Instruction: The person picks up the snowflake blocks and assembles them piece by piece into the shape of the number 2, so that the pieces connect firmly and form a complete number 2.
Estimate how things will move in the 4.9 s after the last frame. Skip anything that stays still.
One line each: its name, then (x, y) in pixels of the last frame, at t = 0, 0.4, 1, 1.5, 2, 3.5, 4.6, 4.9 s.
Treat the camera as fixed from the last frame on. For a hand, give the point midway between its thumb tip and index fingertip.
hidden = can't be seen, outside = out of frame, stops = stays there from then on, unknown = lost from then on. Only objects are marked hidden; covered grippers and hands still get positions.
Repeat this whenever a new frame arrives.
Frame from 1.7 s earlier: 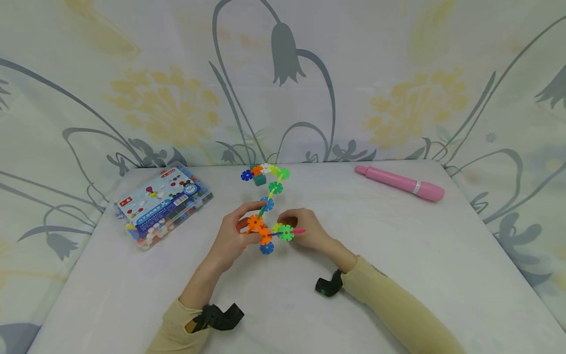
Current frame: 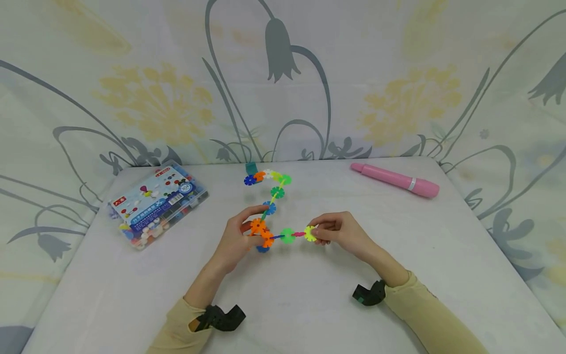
multicolored snowflake block chain shaped like a 2: (269, 208) (271, 209) (271, 210) (273, 212) (273, 212) (253, 227) (240, 231) (236, 232)
yellow snowflake block: (310, 234) (310, 234) (309, 236) (310, 235) (312, 235) (293, 253) (278, 261) (273, 260)
left hand: (269, 223) (270, 224) (269, 224) (271, 226) (272, 227) (252, 240) (237, 243) (234, 245)
right hand: (312, 230) (312, 230) (310, 232) (311, 232) (312, 231) (293, 251) (271, 254) (268, 254)

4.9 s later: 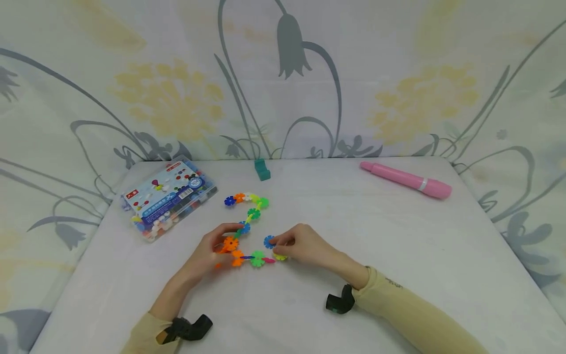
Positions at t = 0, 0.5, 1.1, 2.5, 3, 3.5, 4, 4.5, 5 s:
multicolored snowflake block chain shaped like a 2: (244, 228) (254, 227) (275, 227) stops
yellow snowflake block: (280, 257) (298, 257) (327, 243) (313, 257) stops
light blue snowflake block: (270, 242) (286, 243) (320, 237) stops
left hand: (242, 240) (252, 240) (274, 235) (303, 257) stops
right hand: (275, 251) (296, 254) (325, 239) (314, 251) (317, 251) (315, 251) (314, 250) (328, 235) (324, 237)

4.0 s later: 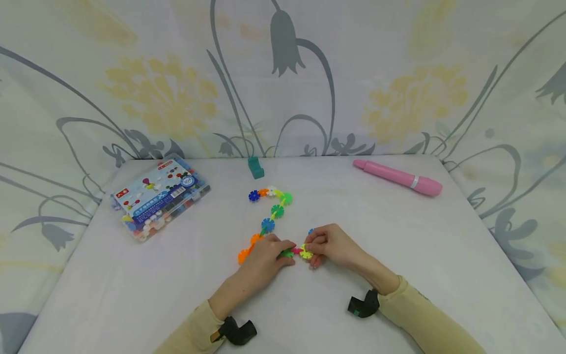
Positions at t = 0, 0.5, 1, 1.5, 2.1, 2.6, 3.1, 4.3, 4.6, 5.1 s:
light blue snowflake block: (312, 233) (312, 233) (315, 236) (318, 246) (317, 249) stops
right hand: (308, 247) (322, 233) (318, 235) (321, 245) (321, 251) stops

